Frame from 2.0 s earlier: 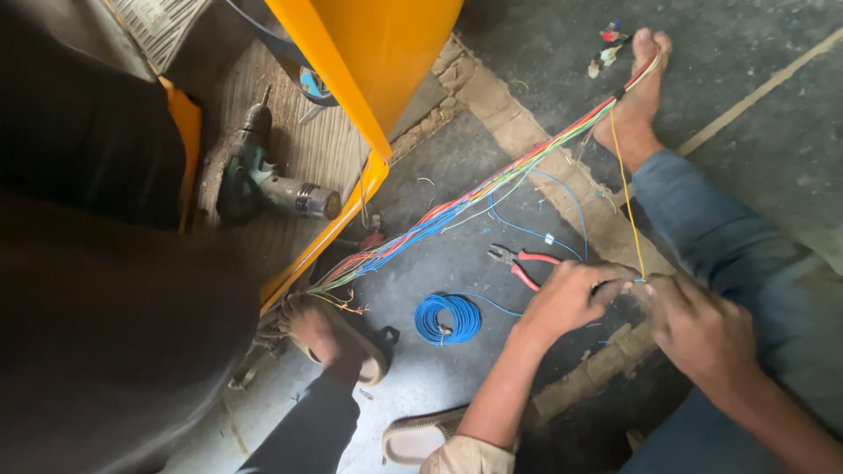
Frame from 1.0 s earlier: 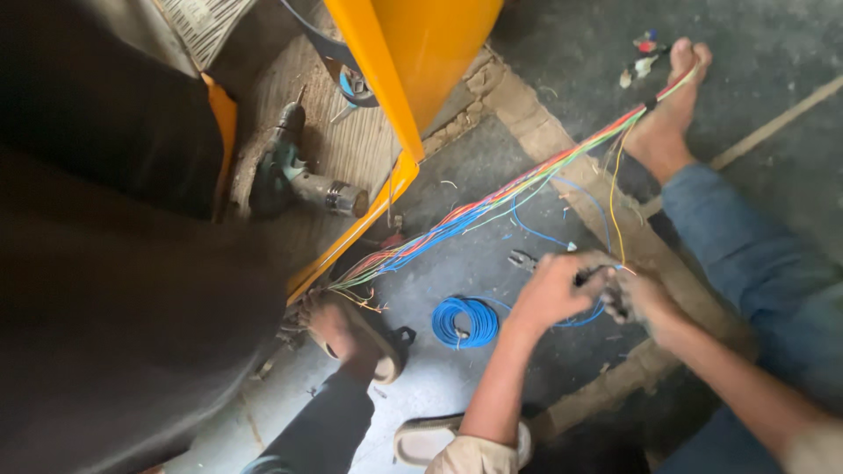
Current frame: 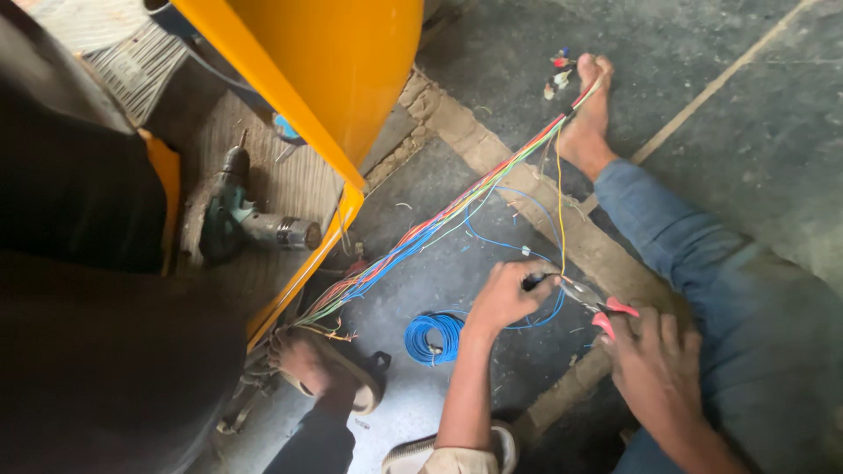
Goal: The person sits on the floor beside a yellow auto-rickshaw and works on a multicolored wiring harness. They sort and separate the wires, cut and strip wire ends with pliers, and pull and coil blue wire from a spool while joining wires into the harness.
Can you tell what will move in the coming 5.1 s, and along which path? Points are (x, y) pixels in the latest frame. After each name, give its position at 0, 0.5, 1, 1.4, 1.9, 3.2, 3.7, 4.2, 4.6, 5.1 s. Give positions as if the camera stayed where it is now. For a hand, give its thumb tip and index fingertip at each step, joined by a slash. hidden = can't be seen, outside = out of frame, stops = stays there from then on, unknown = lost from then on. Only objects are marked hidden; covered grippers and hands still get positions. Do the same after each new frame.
red-handled pliers: (599, 307) (609, 334) (605, 315) (581, 327) (502, 260) stops
loose blue wire: (553, 309) (553, 307) (556, 308) (555, 308) (564, 283) (568, 287) (570, 297) (553, 274) (527, 275) (520, 279)
yellow wire: (560, 204) (569, 207) (564, 209) (544, 198) (530, 196) (532, 189) (526, 191) (499, 190) (475, 200) hidden
left hand: (555, 282)/(556, 272) (563, 284)/(566, 275) (557, 287)/(558, 277) (542, 274)/(533, 268) (495, 281)/(492, 278) (310, 315)/(294, 320) (313, 310)/(301, 310) (334, 290)/(335, 286) (350, 273)/(340, 263) (341, 290)/(340, 281)
right hand: (607, 344)/(615, 310) (613, 351)/(617, 323) (615, 345)/(618, 317) (582, 335)/(571, 323) (506, 247)/(496, 256) (488, 266)/(487, 269) (473, 271)/(473, 269) (411, 273)/(411, 270) (360, 282)/(358, 278) (337, 296)/(339, 291)

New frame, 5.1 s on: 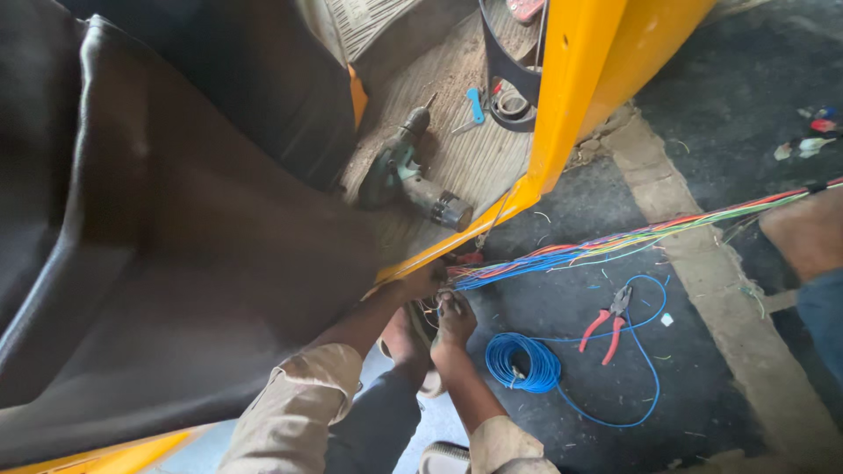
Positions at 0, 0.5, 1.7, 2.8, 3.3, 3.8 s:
red-handled pliers: (613, 317) (613, 317) (593, 307) (583, 330) (509, 332) (444, 334)
loose blue wire: (645, 358) (637, 358) (646, 275) (615, 314) (593, 309) (592, 308)
left hand: (446, 279)/(449, 270) (448, 282)/(449, 271) (491, 227)/(494, 222) (472, 251)/(477, 245) (501, 234)/(507, 226) (447, 278)/(455, 269)
right hand: (444, 286)/(447, 281) (437, 284)/(444, 276) (591, 305)/(619, 299) outside outside (453, 335)/(433, 339)

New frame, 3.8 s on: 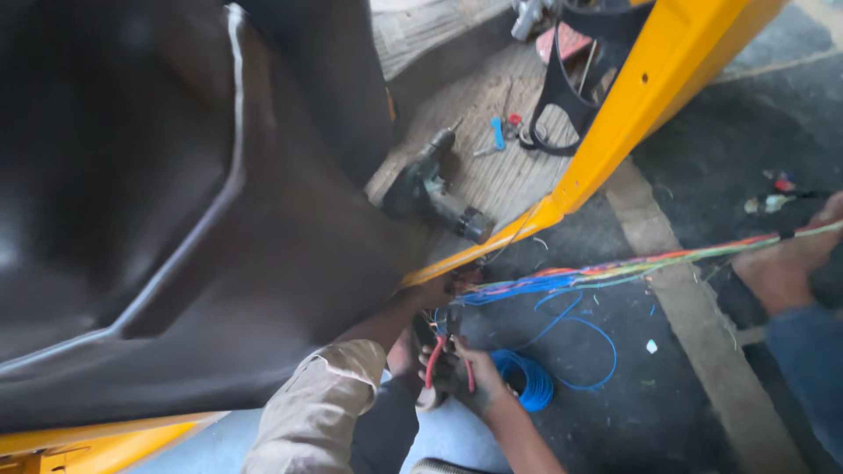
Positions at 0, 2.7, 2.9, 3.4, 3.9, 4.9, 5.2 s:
red-handled pliers: (445, 345) hidden (642, 439) (650, 444) (632, 431) (602, 442) (587, 425)
loose blue wire: (590, 327) hidden (609, 343) (644, 349) (631, 339) (622, 339) (614, 333)
left hand: (455, 290)/(462, 282) (589, 367)/(600, 351) (604, 397)/(604, 386) (623, 424)/(612, 414) (601, 417)/(602, 409) (590, 397)/(590, 399) (587, 417)/(573, 402)

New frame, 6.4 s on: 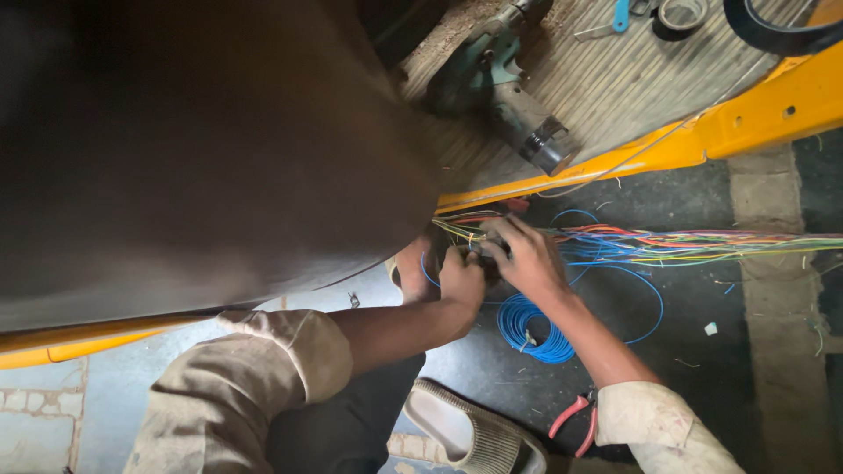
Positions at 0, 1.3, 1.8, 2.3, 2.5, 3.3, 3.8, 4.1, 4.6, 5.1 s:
red-handled pliers: (580, 413) (580, 413) (580, 413) (580, 413) (580, 413) (580, 413) (580, 426) (592, 365) (529, 299) (534, 303)
loose blue wire: (645, 283) (641, 281) (643, 281) (649, 286) (649, 284) (658, 295) (657, 298) stops
right hand: (487, 244)/(488, 231) (494, 258)/(487, 243) (498, 254)/(492, 246) (497, 256)/(490, 247) (488, 256)/(493, 249) (523, 286)/(535, 284) (563, 399)/(603, 398) (567, 355)/(558, 335) (548, 287)/(550, 260) (529, 305)/(536, 299)

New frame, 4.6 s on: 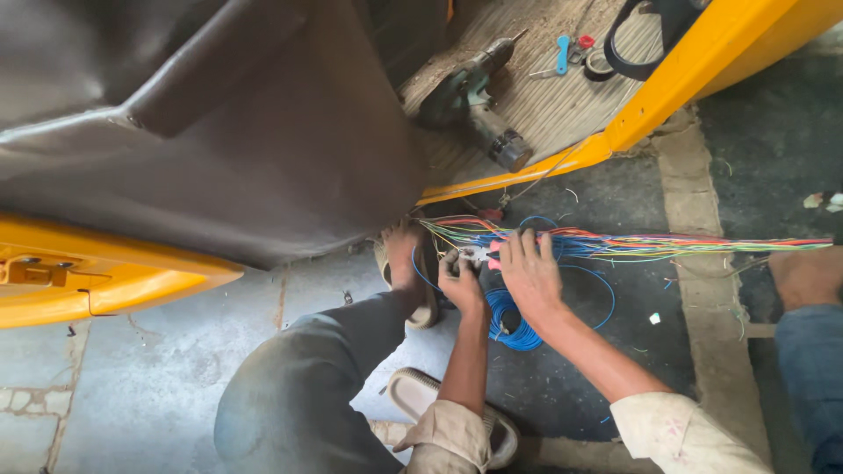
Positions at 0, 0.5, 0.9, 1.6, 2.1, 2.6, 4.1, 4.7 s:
red-handled pliers: (495, 255) (502, 272) (500, 258) (498, 256) (525, 295) (547, 331) (716, 320) (713, 324)
loose blue wire: (603, 279) (604, 280) (605, 281) (604, 280) (602, 278) (605, 279) (656, 307) (630, 274)
left hand: (462, 252)/(458, 246) (463, 251)/(461, 248) (464, 252)/(462, 247) (463, 252)/(461, 248) (460, 244)/(466, 247) (420, 252)/(397, 258) (658, 295)/(651, 283) (653, 300)/(653, 302)
right hand: (514, 261)/(515, 239) (501, 284)/(507, 281) (512, 270)/(515, 254) (513, 272)/(510, 252) (517, 303)/(519, 314) (535, 335)/(541, 340) (683, 340)/(707, 314) (688, 342)/(717, 312)

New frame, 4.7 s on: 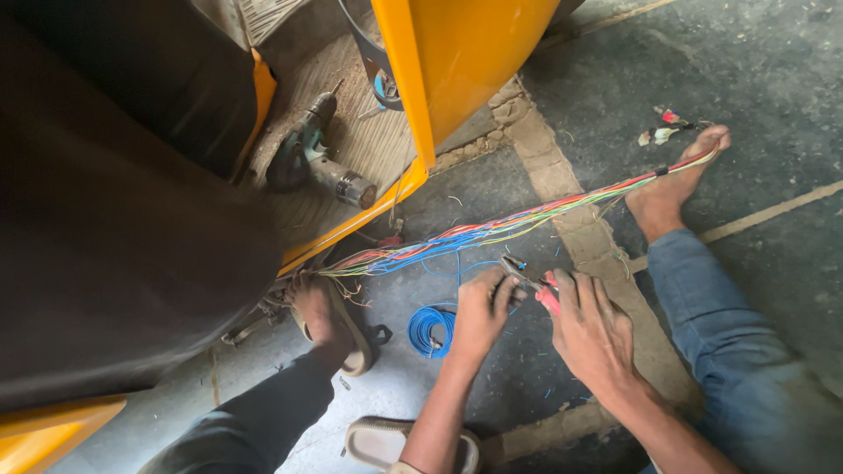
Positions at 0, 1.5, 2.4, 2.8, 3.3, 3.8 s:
red-handled pliers: (539, 288) (517, 313) (529, 293) (525, 304) (550, 301) (584, 311)
loose blue wire: (490, 262) (505, 267) (492, 265) (507, 268) stops
left hand: (514, 278)/(516, 279) (491, 298)/(495, 312) (507, 286)/(508, 292) (495, 294)/(500, 306) (506, 287)/(494, 293) (504, 288)/(507, 286)
right hand: (551, 304)/(559, 271) (534, 321)/(514, 340) (541, 316)/(550, 295) (527, 328)/(521, 337) (537, 314)/(537, 319) (586, 215)/(600, 214)

